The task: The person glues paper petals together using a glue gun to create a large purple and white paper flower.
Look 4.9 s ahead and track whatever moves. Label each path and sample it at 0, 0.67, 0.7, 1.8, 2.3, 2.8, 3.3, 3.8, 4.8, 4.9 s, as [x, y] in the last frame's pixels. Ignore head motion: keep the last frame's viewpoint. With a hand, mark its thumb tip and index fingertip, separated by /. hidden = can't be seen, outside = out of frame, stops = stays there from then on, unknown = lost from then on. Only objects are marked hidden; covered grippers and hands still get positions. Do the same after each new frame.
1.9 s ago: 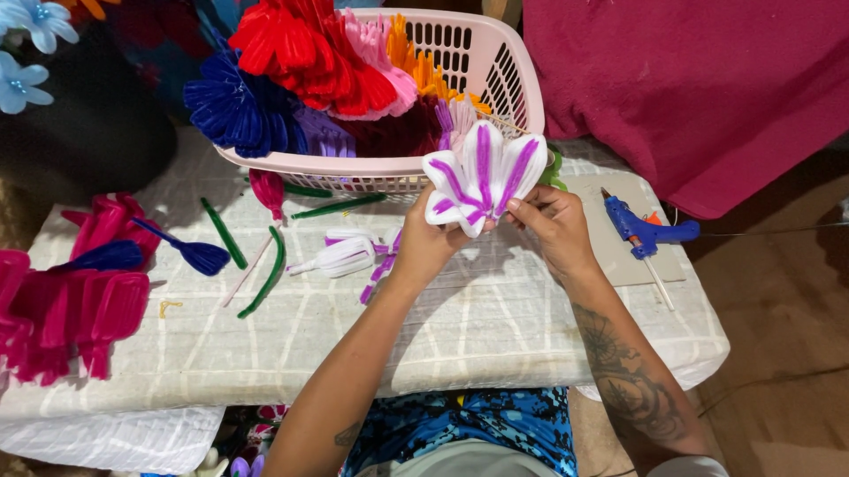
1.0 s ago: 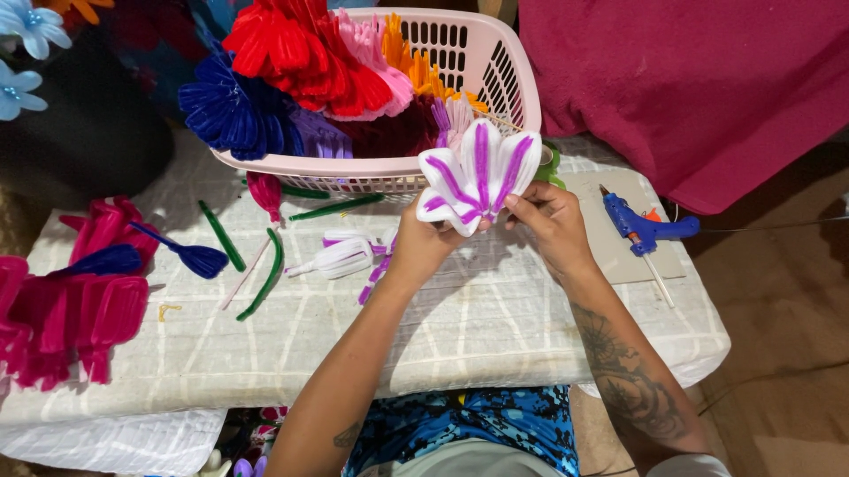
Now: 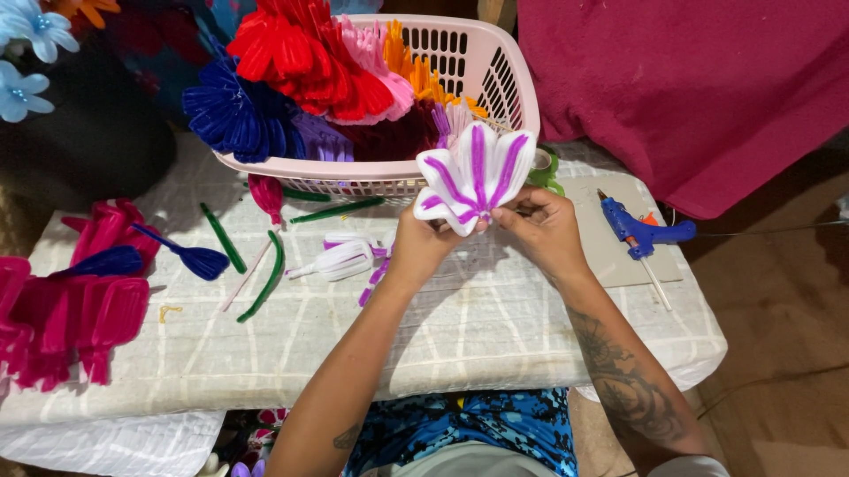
left hand: [485, 229]/[461, 199] [489, 231]/[467, 196] [488, 232]/[467, 197] [487, 228]/[467, 201] [485, 228]/[465, 201] [489, 221]/[477, 206] stops

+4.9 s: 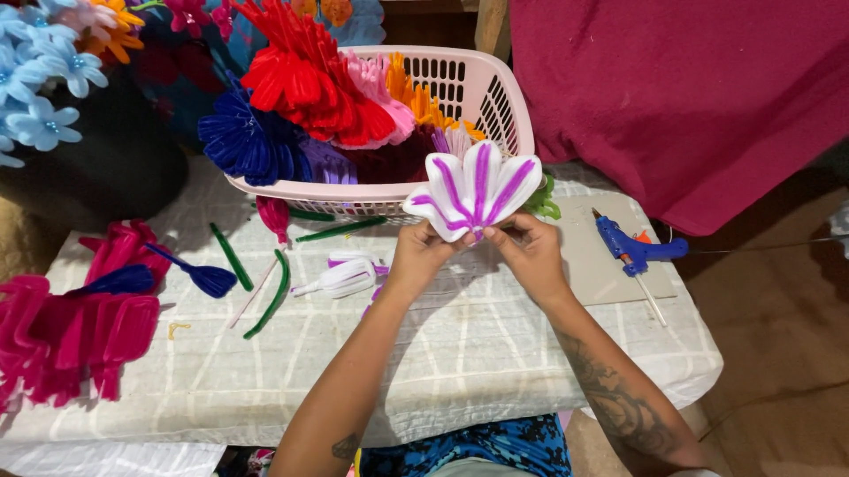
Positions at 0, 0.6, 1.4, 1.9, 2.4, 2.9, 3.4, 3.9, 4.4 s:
right hand: [482, 228]/[486, 224] [476, 227]/[479, 228] [481, 224]/[486, 217] [484, 226]/[487, 218] [483, 226]/[487, 221] [484, 224]/[487, 222] [479, 228]/[484, 223] [477, 234]/[481, 220] [510, 216]/[499, 209]

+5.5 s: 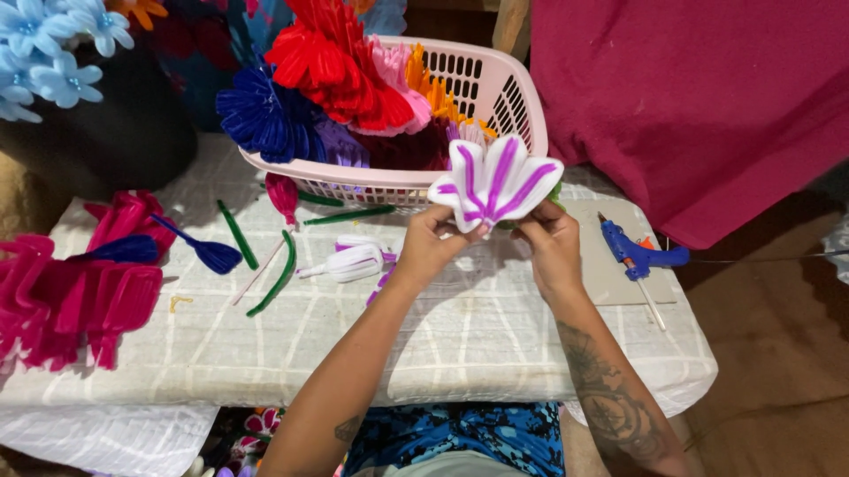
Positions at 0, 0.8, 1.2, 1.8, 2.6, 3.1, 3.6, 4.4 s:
white and purple striped flower: [495, 183] [473, 176] [472, 175] [482, 179] [487, 173] [487, 174] [476, 178] [452, 165]
left hand: [489, 237]/[478, 215] [486, 228]/[469, 211] [494, 227]/[476, 210] [489, 227]/[476, 214] [488, 219]/[480, 210] [484, 225]/[477, 212] [490, 224]/[472, 201] [471, 203]/[460, 199]
right hand: [511, 215]/[516, 203] [603, 195]/[596, 195] [476, 222]/[489, 209] [483, 219]/[489, 219] [487, 217]/[492, 215] [483, 219]/[491, 219] [486, 218]/[488, 215] [492, 232]/[488, 218]

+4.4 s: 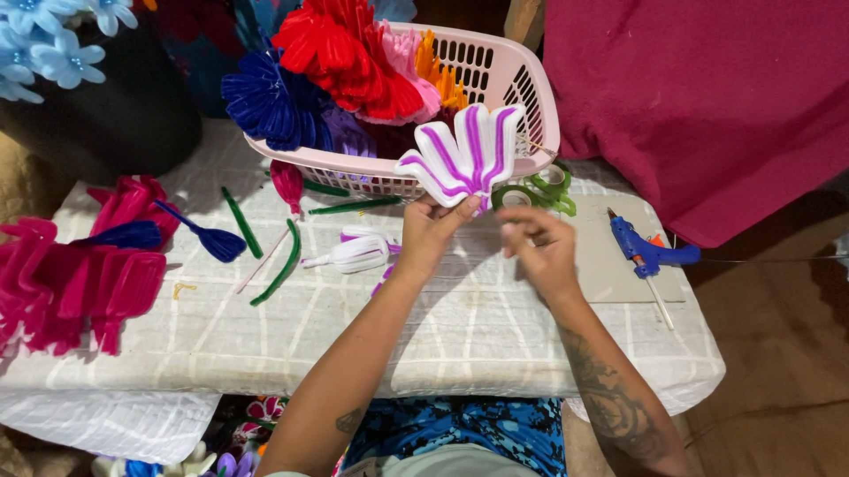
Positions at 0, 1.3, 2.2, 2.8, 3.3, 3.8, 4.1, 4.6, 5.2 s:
white and purple striped flower: [464, 158] [504, 182] [503, 184] [503, 183] [505, 178] [502, 175] [499, 169] [505, 173] [506, 175]
left hand: [483, 197]/[472, 193] [508, 229]/[495, 209] [512, 232]/[499, 209] [508, 227]/[500, 214] [509, 231]/[496, 211] [502, 222]/[489, 212] [500, 214]/[484, 203] [505, 218]/[490, 204] [506, 219]/[492, 209]
right hand: [503, 227]/[499, 213] [499, 216]/[504, 208] [496, 216]/[502, 216] [497, 216]/[503, 218] [502, 216]/[512, 204] [497, 218]/[505, 206] [508, 212]/[516, 204] [505, 214]/[507, 204] [499, 217]/[508, 200]

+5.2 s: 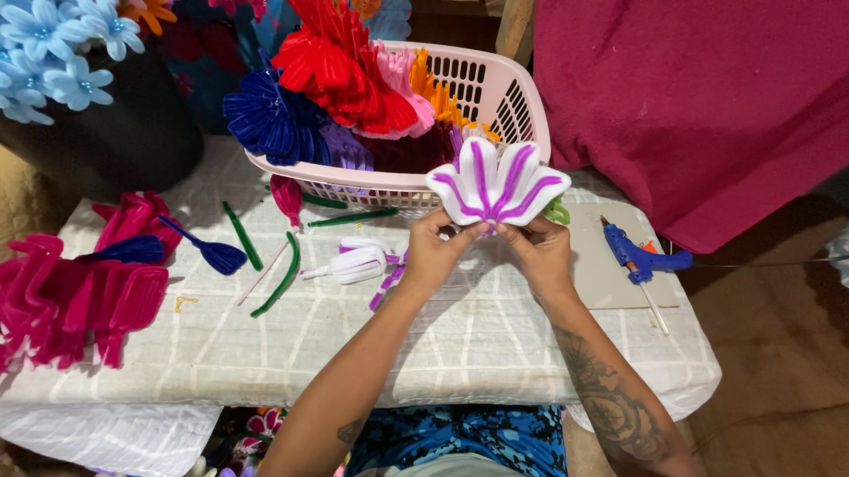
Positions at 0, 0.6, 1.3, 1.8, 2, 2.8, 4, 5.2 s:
white and purple striped flower: [497, 183] [488, 184] [490, 193] [488, 196] [486, 190] [477, 189] [496, 206] [505, 214]
left hand: [498, 226]/[484, 215] [500, 234]/[488, 218] [490, 239]/[484, 225] [493, 238]/[487, 227] [492, 239]/[487, 225] [497, 234]/[484, 221] [501, 250]/[487, 229] [505, 259]/[496, 240]
right hand: [492, 223]/[500, 207] [499, 217]/[502, 214] [489, 224]/[495, 219] [487, 226]/[494, 223] [491, 221]/[495, 218] [495, 221]/[501, 212] [529, 216]/[530, 186] [522, 211]/[525, 203]

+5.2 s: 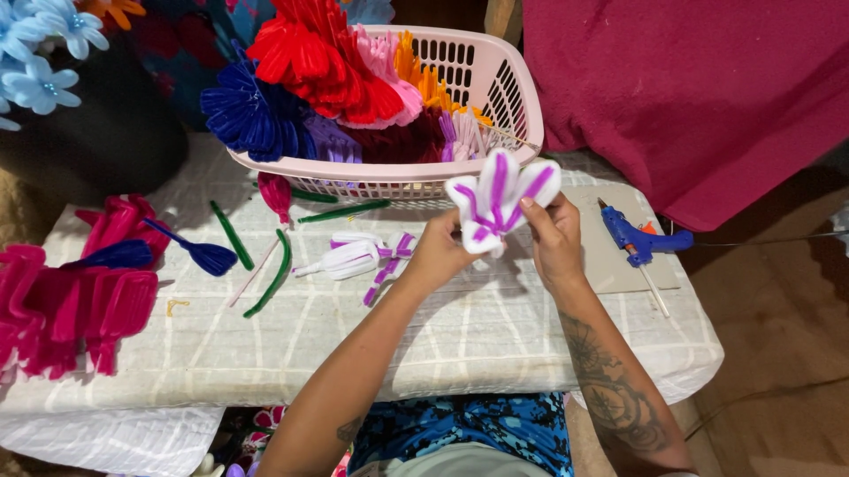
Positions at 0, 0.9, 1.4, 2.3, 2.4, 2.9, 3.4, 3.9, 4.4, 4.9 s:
white and purple striped flower: [499, 201] [474, 171] [484, 173] [466, 212] [466, 213] [462, 219] [450, 221] [466, 234] [474, 239] [480, 246]
left hand: [501, 248]/[491, 228] [476, 212]/[474, 205] [482, 216]/[474, 202] [420, 186]/[464, 178] [415, 184]/[465, 174] [451, 203]/[463, 188] [451, 199]/[451, 187] [462, 203]/[466, 195] [473, 207]/[470, 203] [476, 213]/[446, 213]
right hand: [517, 198]/[519, 189] [474, 222]/[487, 200] [479, 231]/[492, 206] [509, 202]/[506, 194] [511, 203]/[507, 195] [509, 199]/[503, 194] [523, 190]/[510, 188] [692, 262]/[663, 220] [661, 262]/[647, 219] [620, 253]/[619, 229]

